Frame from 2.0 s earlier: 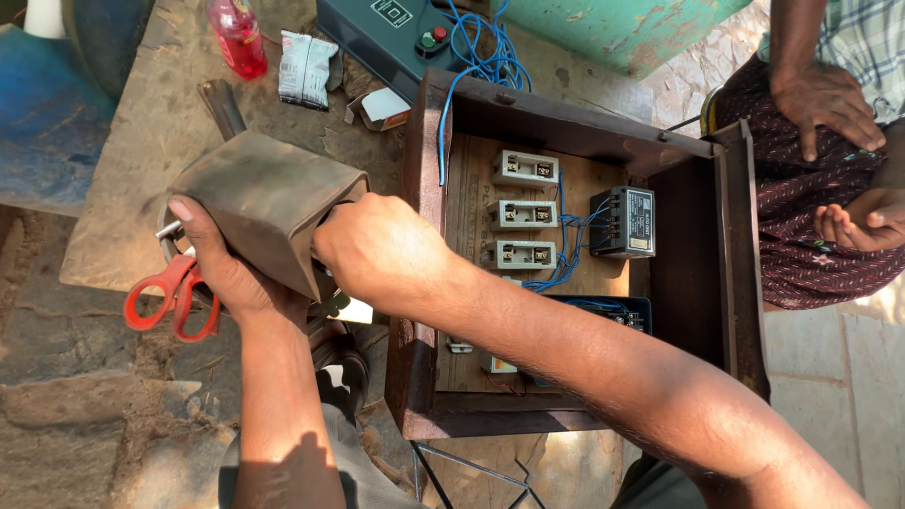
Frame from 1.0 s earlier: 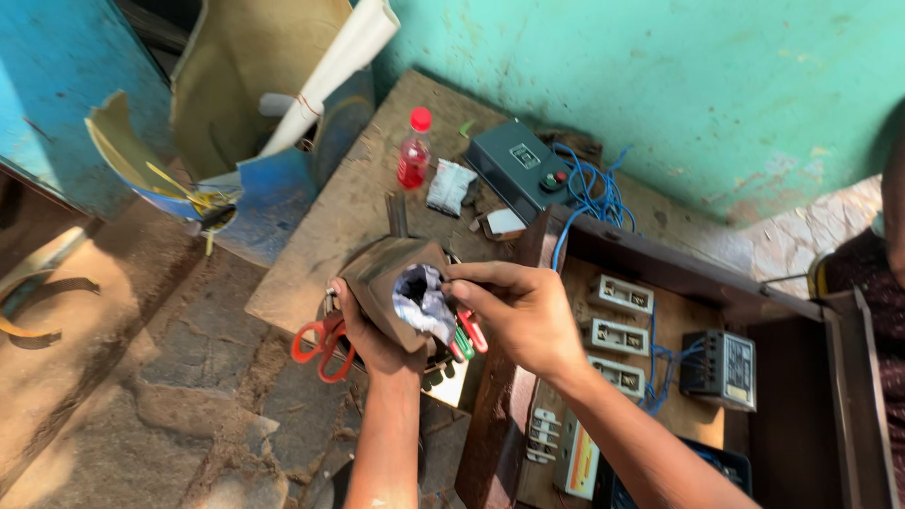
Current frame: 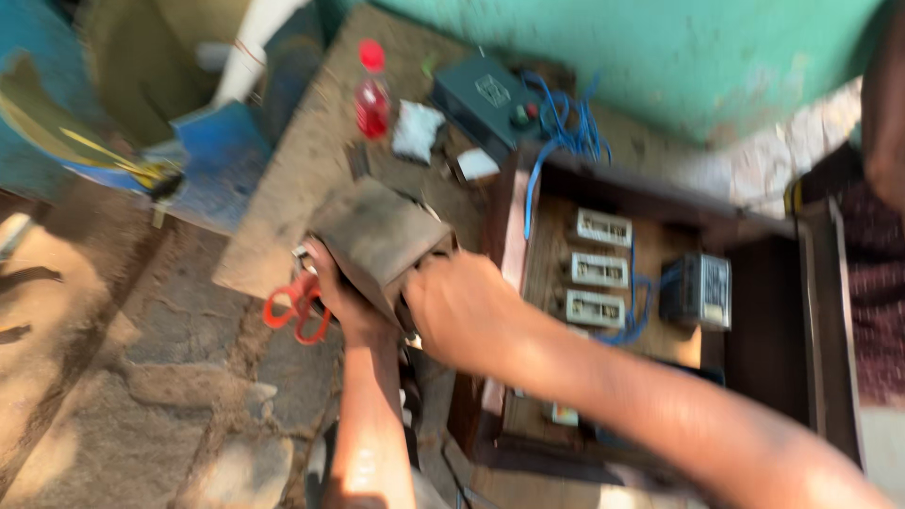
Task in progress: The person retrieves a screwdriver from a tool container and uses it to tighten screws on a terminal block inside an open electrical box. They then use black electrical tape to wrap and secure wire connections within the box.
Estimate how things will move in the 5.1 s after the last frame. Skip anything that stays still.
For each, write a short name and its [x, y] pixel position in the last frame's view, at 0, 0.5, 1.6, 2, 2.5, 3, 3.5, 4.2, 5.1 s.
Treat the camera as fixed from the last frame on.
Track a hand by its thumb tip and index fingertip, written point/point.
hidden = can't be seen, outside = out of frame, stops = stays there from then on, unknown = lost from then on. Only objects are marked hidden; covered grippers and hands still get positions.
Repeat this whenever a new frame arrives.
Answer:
brown square container with a round opening and paper inside: [379, 243] [374, 252] [369, 250] [371, 254] [374, 259] [314, 178] [292, 144] stops
green-handled screwdriver: [432, 281] [432, 281] [432, 281] [432, 281] [432, 281] [432, 281] [432, 281] [410, 255] [377, 230]
small metal screw: hidden hidden hidden [429, 257] [468, 293] hidden hidden hidden hidden
left hand: [310, 251]/[340, 217] [316, 258]/[340, 225] [300, 251]/[347, 210] [296, 250]/[344, 205] [299, 245]/[354, 198] [277, 254]/[315, 213] [287, 238]/[297, 233] [378, 267]/[358, 252] [372, 224]/[393, 223]
right hand: [429, 327]/[431, 303] [426, 315]/[432, 296] [432, 266]/[419, 251] [437, 257]/[429, 244] [497, 288]/[458, 277] [320, 219]/[350, 189] [293, 177]/[311, 150] [430, 267]/[439, 262] [529, 293]/[515, 273]

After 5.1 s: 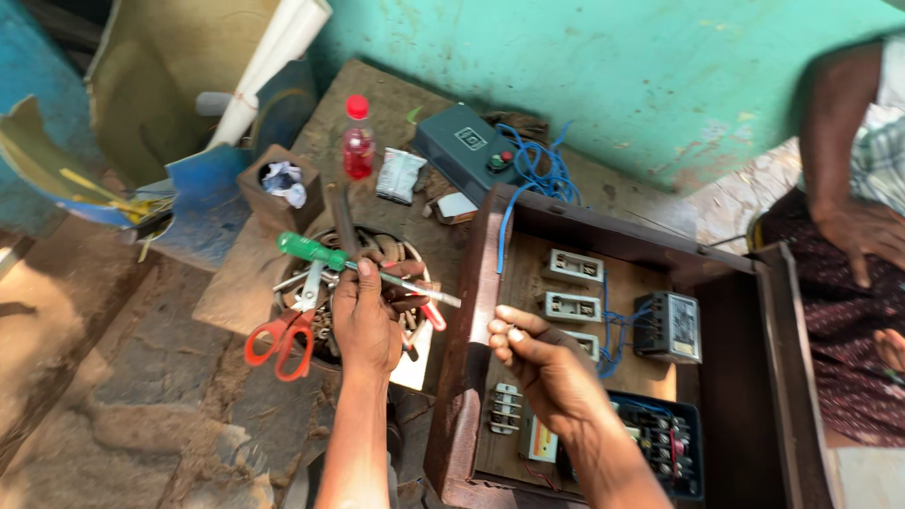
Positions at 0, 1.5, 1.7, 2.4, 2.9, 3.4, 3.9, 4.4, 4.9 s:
green-handled screwdriver: [365, 270] outside outside outside outside outside outside outside outside
left hand: [361, 264]/[380, 263] outside outside outside outside outside outside outside outside
right hand: [512, 334]/[499, 314] outside outside outside outside outside outside outside outside

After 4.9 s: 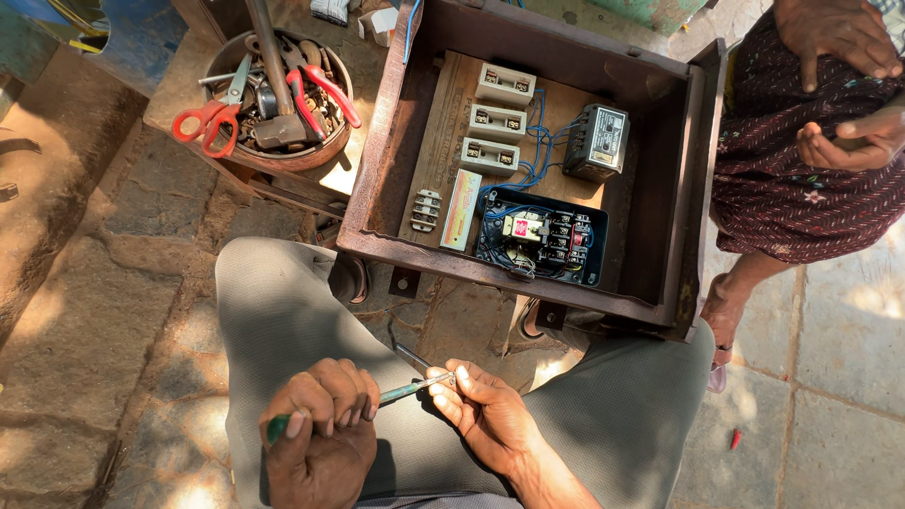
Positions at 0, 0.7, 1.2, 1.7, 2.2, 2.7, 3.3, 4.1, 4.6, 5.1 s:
green-handled screwdriver: [368, 404] [295, 315] [384, 108] [422, 119] [428, 130] [432, 147] [433, 153] [433, 150] [376, 167] hidden
small metal screw: [451, 376] [435, 250] [425, 177] hidden hidden hidden hidden hidden hidden hidden
left hand: [297, 412]/[323, 433] [224, 335]/[291, 336] [386, 99]/[400, 120] [429, 105]/[432, 138] [434, 116]/[436, 146] [438, 118]/[443, 127] [436, 127]/[441, 144] [437, 133]/[421, 166] [385, 163]/[381, 172] [396, 186]/[389, 194]
right hand: [466, 370]/[450, 365] [442, 312]/[430, 314] [422, 172]/[423, 179] [428, 194]/[437, 187] [427, 195]/[429, 190] [437, 175]/[433, 164] [430, 179]/[434, 168] [440, 180]/[438, 172] [535, 208]/[536, 202] [514, 202]/[515, 192]

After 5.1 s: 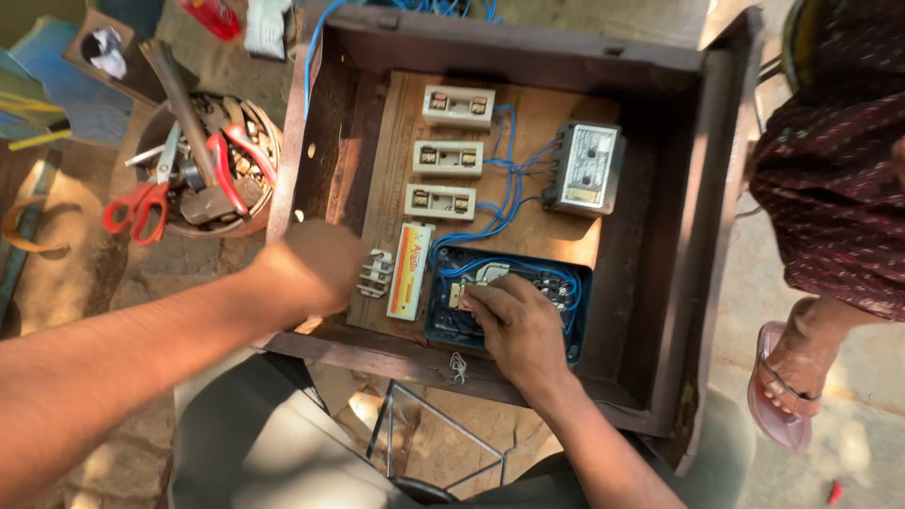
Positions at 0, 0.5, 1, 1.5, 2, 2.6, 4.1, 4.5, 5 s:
left hand: [343, 274]/[338, 281] [334, 257]/[310, 263] [338, 260]/[337, 247] [348, 269]/[341, 259] [332, 281]/[331, 278] [329, 257]/[315, 258] [366, 276]/[365, 272] [348, 259]/[342, 261] [332, 270]/[329, 271]
right hand: [467, 299]/[469, 286] [496, 276]/[487, 271] [398, 270]/[398, 258] [395, 295]/[397, 261] [397, 282]/[402, 271] [380, 292]/[387, 259] [389, 275]/[393, 253] [391, 288]/[398, 265] [392, 291]/[403, 268]

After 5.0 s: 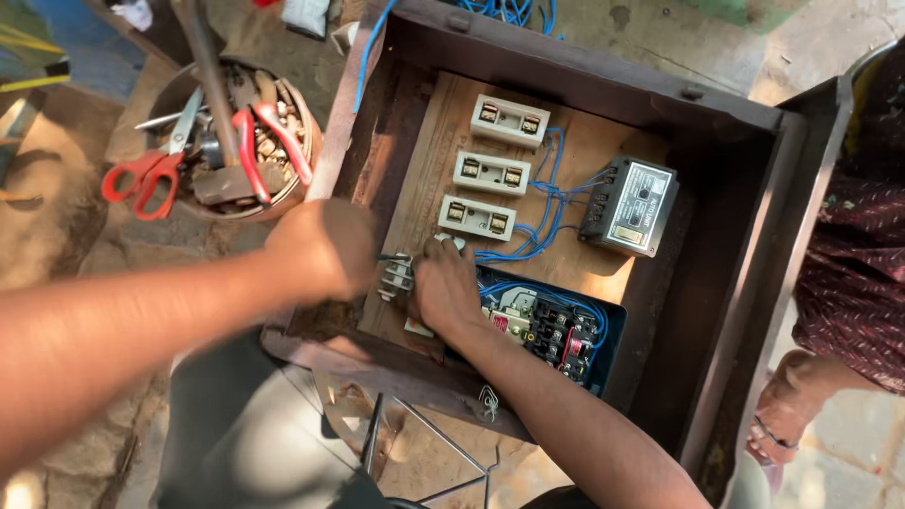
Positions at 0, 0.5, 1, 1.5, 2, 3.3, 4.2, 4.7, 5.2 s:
green-handled screwdriver: hidden [362, 263] [358, 280] [392, 284] hidden hidden hidden hidden hidden
left hand: [358, 275]/[353, 275] [335, 285]/[321, 279] [340, 314]/[334, 304] [380, 280]/[379, 279] [351, 268]/[346, 271] [361, 291]/[359, 286] [359, 270]/[363, 270] [354, 274]/[343, 283] [362, 236]/[360, 221]
right hand: [410, 301]/[424, 278] [401, 304]/[425, 274] [399, 303]/[419, 270] [412, 299]/[421, 272] [405, 301]/[416, 274] [413, 278]/[419, 273] [402, 303]/[416, 280] stops

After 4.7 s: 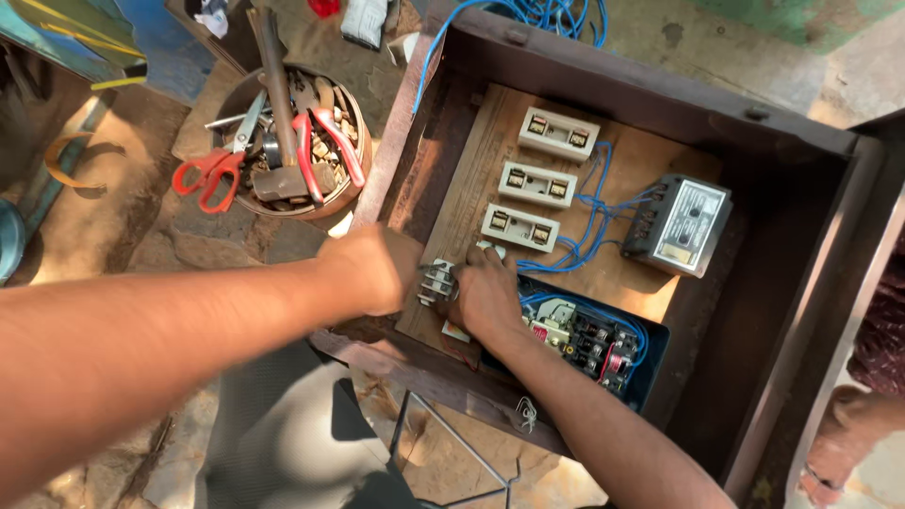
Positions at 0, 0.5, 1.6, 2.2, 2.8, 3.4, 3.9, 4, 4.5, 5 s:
green-handled screwdriver: hidden hidden [414, 268] [410, 250] hidden hidden hidden hidden hidden hidden
left hand: [399, 276]/[388, 285] [414, 240]/[411, 226] [412, 242]/[421, 244] [385, 236]/[409, 243] [448, 232]/[443, 238] [430, 224]/[443, 237] [433, 235]/[443, 249] [408, 224]/[426, 231] [412, 235]/[428, 253] [430, 231]/[437, 257]
right hand: [439, 312]/[456, 281] [441, 308]/[461, 285] [446, 304]/[459, 286] [450, 301]/[458, 281] [458, 282]/[462, 270] [449, 292]/[457, 277] [442, 302]/[455, 281] [449, 298]/[460, 279] [450, 297]/[457, 279] [456, 288]/[453, 274]

